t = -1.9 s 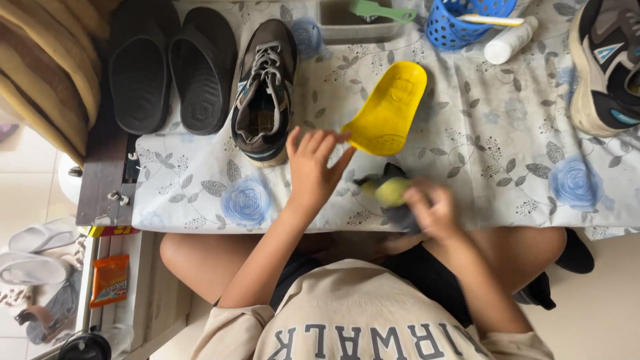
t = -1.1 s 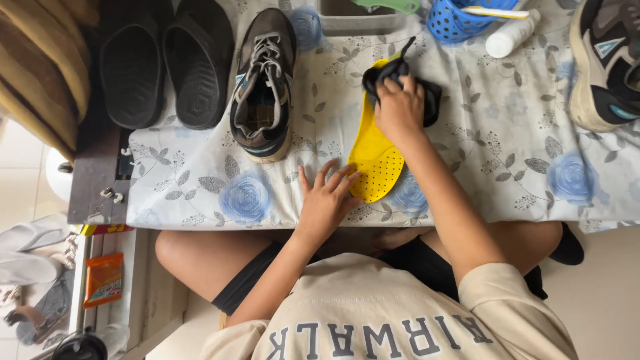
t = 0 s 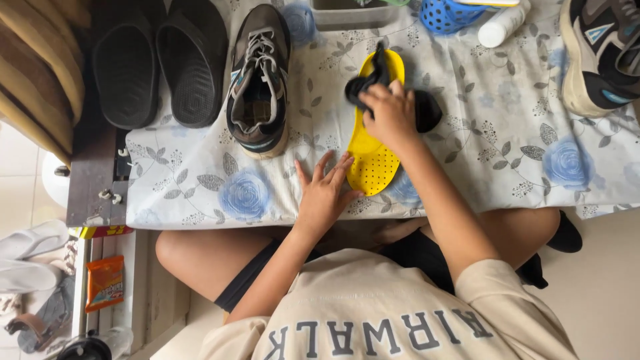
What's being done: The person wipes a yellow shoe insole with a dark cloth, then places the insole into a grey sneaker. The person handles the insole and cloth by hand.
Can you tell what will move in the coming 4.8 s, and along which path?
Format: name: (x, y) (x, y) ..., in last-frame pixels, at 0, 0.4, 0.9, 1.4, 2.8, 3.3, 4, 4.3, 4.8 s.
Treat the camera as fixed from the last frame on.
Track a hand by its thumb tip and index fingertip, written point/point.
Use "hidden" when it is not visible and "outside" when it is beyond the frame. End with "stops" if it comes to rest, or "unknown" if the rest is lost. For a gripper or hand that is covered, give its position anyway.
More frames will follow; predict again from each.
yellow shoe insole: (371, 138) (378, 122) (375, 127) (377, 120) (377, 126) (377, 121) (372, 141) (378, 122) (375, 127)
dark cloth: (390, 90) (390, 174) (409, 80) (396, 150) (400, 70) (420, 126) (394, 106) (397, 149) (443, 167)
left hand: (364, 194)/(352, 157) (363, 197)/(347, 153) (365, 193)/(354, 160) (366, 196)/(357, 165) (386, 158)/(375, 119) (387, 154)/(374, 120) (351, 149)/(361, 133) (379, 96)/(376, 84) (365, 96)/(363, 88)
right hand: (367, 114)/(360, 99) (384, 180)/(375, 177) (372, 78)/(374, 64) (380, 167)/(369, 161) (381, 79)/(362, 70) (405, 152)/(391, 135) (379, 133)/(366, 119) (384, 175)/(367, 168) (442, 156)/(430, 147)

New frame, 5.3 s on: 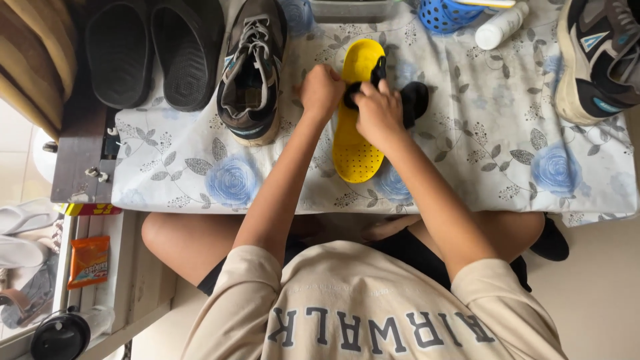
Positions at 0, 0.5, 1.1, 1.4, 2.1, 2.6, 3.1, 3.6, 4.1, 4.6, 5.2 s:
yellow shoe insole: (352, 118) (365, 97) (362, 98) stops
dark cloth: (392, 95) (404, 180) (379, 141) (386, 177) (391, 159) (397, 105) (403, 167) (397, 124) (401, 159) (385, 144) (421, 108)
left hand: (336, 85)/(338, 85) (350, 64)/(343, 69) (356, 101)/(354, 79) (355, 101)/(354, 76) (356, 108)/(355, 83) (359, 117)/(353, 75) (356, 117)/(351, 77) (356, 115)/(349, 73) (351, 98)/(352, 75) (337, 114)/(345, 96) (361, 178)/(363, 156)
right hand: (365, 115)/(355, 103) (402, 182)/(386, 173) (365, 174)/(343, 161) (382, 205)/(353, 207) (378, 184)/(352, 191) (379, 116)/(363, 105) (402, 172)/(387, 163) (374, 139)/(363, 129) (395, 145)/(385, 136) (365, 161)/(351, 161) (421, 89)/(419, 71)

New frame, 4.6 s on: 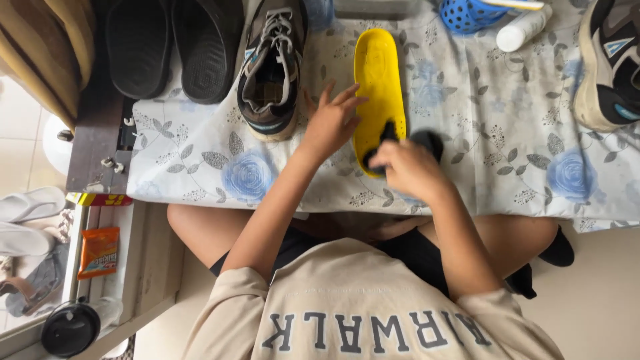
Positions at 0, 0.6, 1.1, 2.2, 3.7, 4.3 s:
dark cloth: (405, 150) (447, 116) (401, 112) (391, 108) (396, 59) (402, 117)
left hand: (357, 117)/(366, 100) (379, 182)/(382, 160) (374, 178)/(382, 159) (377, 177)/(379, 165) (380, 183)/(385, 155) (371, 176)/(371, 174)
right hand: (384, 166)/(369, 165) (449, 96)/(448, 79) (390, 131)/(392, 115) (369, 112)/(380, 115) (386, 55)/(391, 23) (371, 120)/(369, 105)

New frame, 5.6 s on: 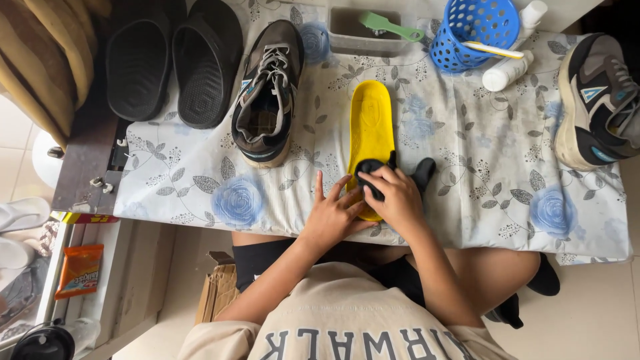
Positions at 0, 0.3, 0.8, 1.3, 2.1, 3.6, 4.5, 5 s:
yellow shoe insole: (371, 145) (373, 150) (368, 154) (373, 158) (368, 153) (374, 160) stops
dark cloth: (394, 176) (409, 141) (405, 130) (419, 182) (405, 158) (407, 117) (393, 156) (399, 173)
left hand: (375, 220)/(366, 203) (375, 222)/(369, 202) (376, 221)/(369, 203) (376, 229)/(366, 210) (378, 229)/(366, 210) (382, 229)/(369, 210) (377, 233)/(376, 194) (381, 246)/(377, 194)
right hand: (364, 190)/(359, 176) (398, 136)/(397, 125) (368, 132)/(369, 121) (413, 176)/(411, 177) (370, 166)/(369, 156) (369, 110)/(370, 90) (386, 157)/(385, 147) (362, 189)/(358, 177)

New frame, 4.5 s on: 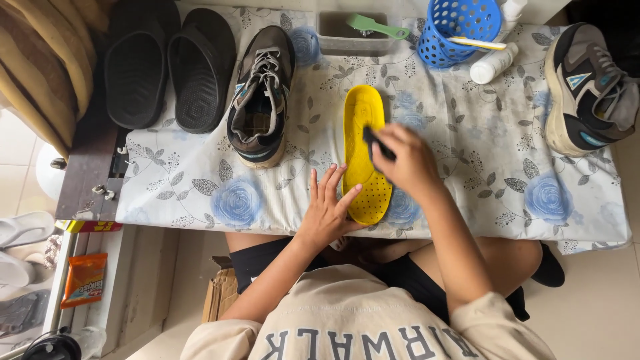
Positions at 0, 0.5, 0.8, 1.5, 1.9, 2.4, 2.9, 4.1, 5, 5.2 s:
yellow shoe insole: (362, 153) (361, 148) (366, 158) (370, 136) (351, 129) (365, 130) (355, 149) stops
dark cloth: (380, 146) (388, 163) (401, 194) (379, 203) (401, 167) (347, 218) (426, 139) (446, 145) (438, 146) (439, 150)
left hand: (369, 224)/(364, 183) (374, 236)/(366, 182) (375, 231)/(362, 176) (360, 152)/(351, 156) (319, 140)/(314, 146) (361, 153)/(352, 157) (363, 216)/(357, 198) (351, 196)/(348, 176) (346, 193)/(345, 169) (347, 195)/(346, 171)
right hand: (374, 147)/(373, 138) (353, 181)/(349, 169) (385, 193)/(381, 192) (327, 223)/(321, 210) (391, 160)/(398, 137) (307, 239)/(310, 224) (418, 145)/(420, 127) (434, 160)/(435, 141) (414, 146)/(413, 134) (414, 151)/(412, 138)

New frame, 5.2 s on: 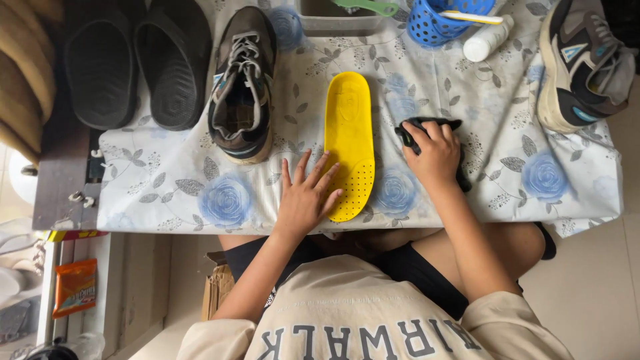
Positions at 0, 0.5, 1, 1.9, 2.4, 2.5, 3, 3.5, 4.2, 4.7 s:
yellow shoe insole: (350, 145) (347, 147) (359, 170) (365, 149) (369, 148) (369, 148) (369, 148) (418, 184) (414, 132) (414, 132)
dark cloth: (436, 138) (433, 171) (451, 149) (451, 149) (450, 142) (451, 143) (463, 166) stops
grey sneaker: (243, 85) (243, 85) (243, 85) (247, 91) (259, 81) (267, 78) (293, 121) (297, 121) (295, 120) (289, 115)
left hand: (342, 190)/(339, 165) (329, 176)/(319, 147) (326, 186)/(341, 163) (245, 90)/(237, 78) (245, 39)/(231, 35) (244, 34)/(231, 30) (291, 92)/(276, 83) (302, 119)/(285, 81) (312, 126)/(278, 87) (281, 134)/(287, 120)
right hand: (409, 140)/(407, 126) (421, 168)/(416, 156) (376, 151)/(355, 126) (393, 154)/(403, 158) (434, 154)/(448, 148) (438, 154)/(451, 151) (407, 177)/(410, 175) (477, 208)/(471, 188) (336, 139)/(337, 131) (327, 99)/(327, 105)

